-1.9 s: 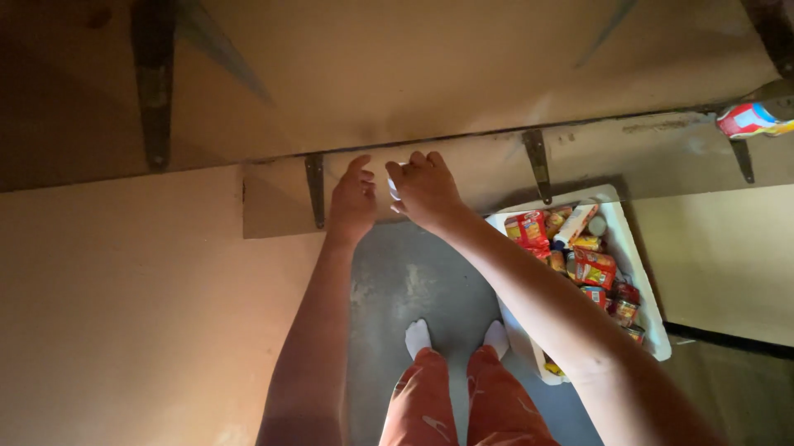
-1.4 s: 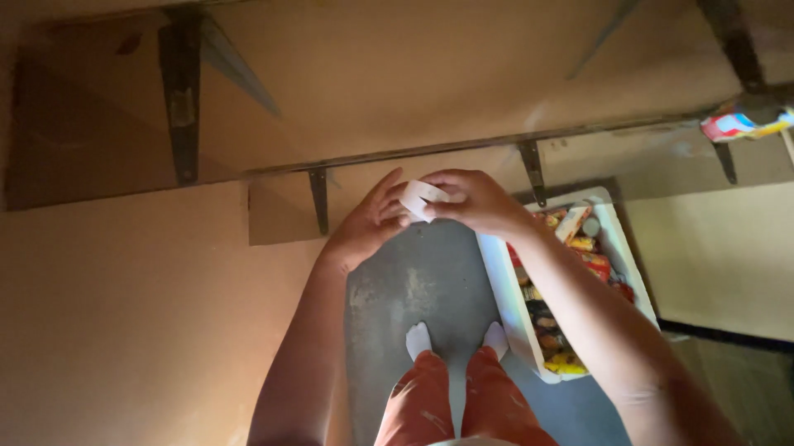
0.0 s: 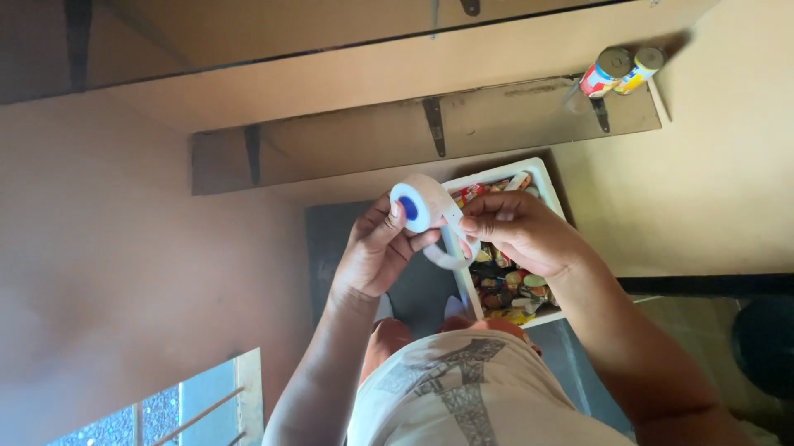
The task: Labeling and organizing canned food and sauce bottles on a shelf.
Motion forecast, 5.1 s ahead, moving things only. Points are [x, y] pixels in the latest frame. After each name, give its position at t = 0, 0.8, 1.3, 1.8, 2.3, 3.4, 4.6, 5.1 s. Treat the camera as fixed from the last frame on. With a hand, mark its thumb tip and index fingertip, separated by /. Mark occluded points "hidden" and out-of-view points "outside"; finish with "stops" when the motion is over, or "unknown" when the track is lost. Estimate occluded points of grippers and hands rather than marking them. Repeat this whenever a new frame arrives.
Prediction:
white label roll with blue core: [418, 204] [405, 217] [405, 229] [418, 218] [412, 224] [416, 243] [405, 231] [395, 233]
left hand: [396, 206]/[417, 195] [389, 218]/[402, 209] [392, 227]/[403, 212] [401, 222]/[416, 215] [403, 232]/[409, 219] [403, 240]/[412, 223] [384, 228]/[401, 217] [381, 233]/[395, 226]
right hand: [471, 223]/[462, 227] [468, 246]/[462, 250] [487, 243]/[482, 251] [448, 245]/[441, 241] [431, 242]/[430, 223] [446, 251]/[433, 242] [434, 237]/[421, 229] [423, 232]/[417, 233]

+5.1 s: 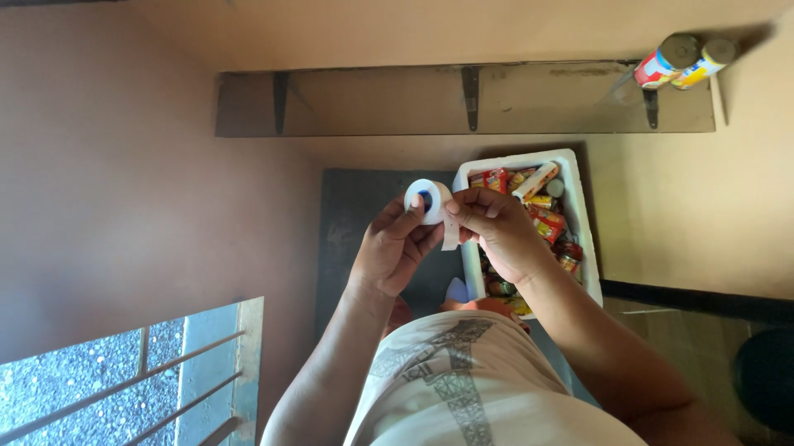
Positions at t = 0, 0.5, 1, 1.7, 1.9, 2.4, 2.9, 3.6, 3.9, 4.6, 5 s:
white label roll with blue core: [427, 202] [426, 212] [428, 220] [428, 225] [433, 235] [435, 230] [423, 208] [408, 173] stops
left hand: [413, 199]/[428, 195] [412, 207]/[426, 198] [412, 204]/[423, 205] [429, 227]/[424, 206] [430, 233]/[436, 219] [421, 232]/[441, 214] [410, 203]/[421, 190] [412, 193]/[386, 165] [412, 201]/[406, 186] [418, 205]/[401, 182] [420, 205]/[405, 183]
right hand: [457, 205]/[449, 205] [441, 206]/[452, 202] [431, 245]/[436, 200] [483, 194]/[474, 183] [496, 174]/[486, 166] [446, 196]/[442, 187] [438, 202]/[435, 182] [426, 170]/[429, 151] [423, 171]/[425, 153] [424, 192]/[430, 167] [430, 189]/[435, 165]

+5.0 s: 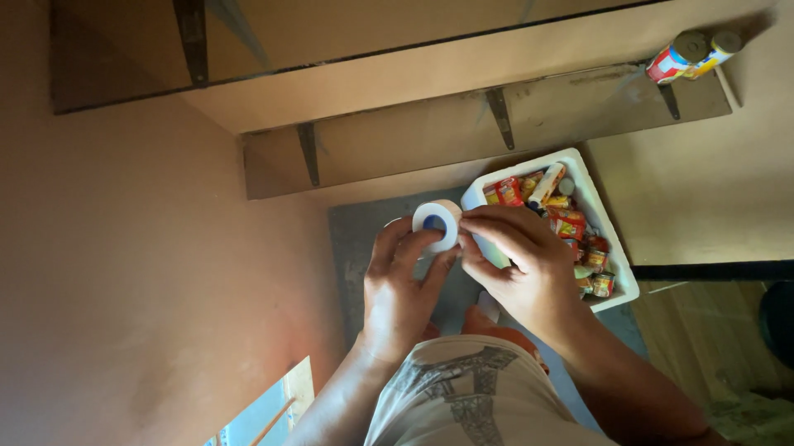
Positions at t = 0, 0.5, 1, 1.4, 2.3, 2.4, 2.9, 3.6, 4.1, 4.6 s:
white label roll with blue core: [437, 225] [434, 222] [433, 222] [438, 222] [454, 222] [454, 221] [351, 170] [319, 190] [316, 174] [316, 174]
small white label sticker: hidden hidden hidden hidden hidden [482, 226] [506, 230] [656, 289] [620, 300] [596, 308]
left hand: [452, 253]/[434, 235] [451, 248]/[435, 232] [451, 246]/[433, 231] [454, 246]/[438, 231] [468, 248]/[454, 232] [468, 246]/[453, 229] [353, 182]/[347, 178] [340, 205]/[307, 186] [541, 253]/[543, 239] [550, 278]/[552, 263]
right hand: [464, 241]/[468, 219] [459, 236]/[466, 219] [464, 238]/[462, 217] [471, 235]/[468, 218] [478, 239]/[488, 216] [485, 239]/[489, 221] [521, 231]/[514, 230] [667, 292]/[658, 292] [620, 311]/[615, 311] [602, 311]/[598, 309]

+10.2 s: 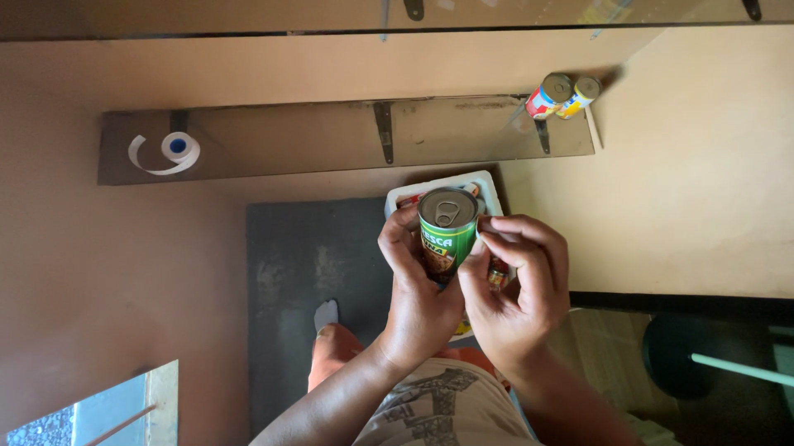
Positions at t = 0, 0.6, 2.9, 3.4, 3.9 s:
green Fresca tuna can: [447, 233] [445, 230] hidden hidden [592, 104]
red can with blue band: hidden hidden [565, 225] [499, 265] [474, 246]
left hand: [477, 254]/[422, 209] [479, 256]/[424, 209] [504, 181]/[513, 171] [451, 278]/[461, 262] [432, 278]/[423, 256]
right hand: [481, 238]/[491, 236] [475, 241]/[484, 231] [606, 181]/[625, 181] [491, 278]/[501, 275] [472, 268]/[479, 275]

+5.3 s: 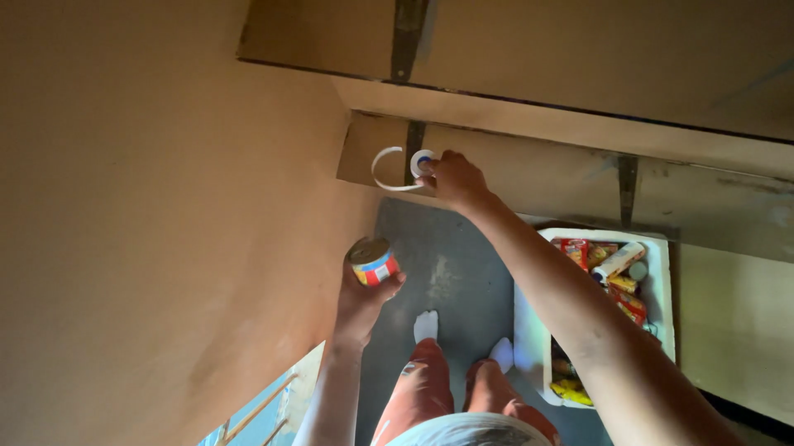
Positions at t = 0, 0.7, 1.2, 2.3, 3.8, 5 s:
white label roll with blue core: [424, 164] [437, 171] [446, 169] [450, 174] [667, 278] [667, 278]
red can with blue band: [373, 263] [425, 231] [441, 222] [450, 222] outside outside
small white label sticker: hidden hidden hidden [456, 193] outside outside
left hand: [402, 275]/[376, 246] [414, 252]/[422, 206] [427, 251]/[438, 206] [437, 251]/[448, 202] outside outside
right hand: [423, 181]/[427, 170] [445, 195]/[443, 191] [444, 206]/[443, 198] [463, 199]/[455, 193] outside outside

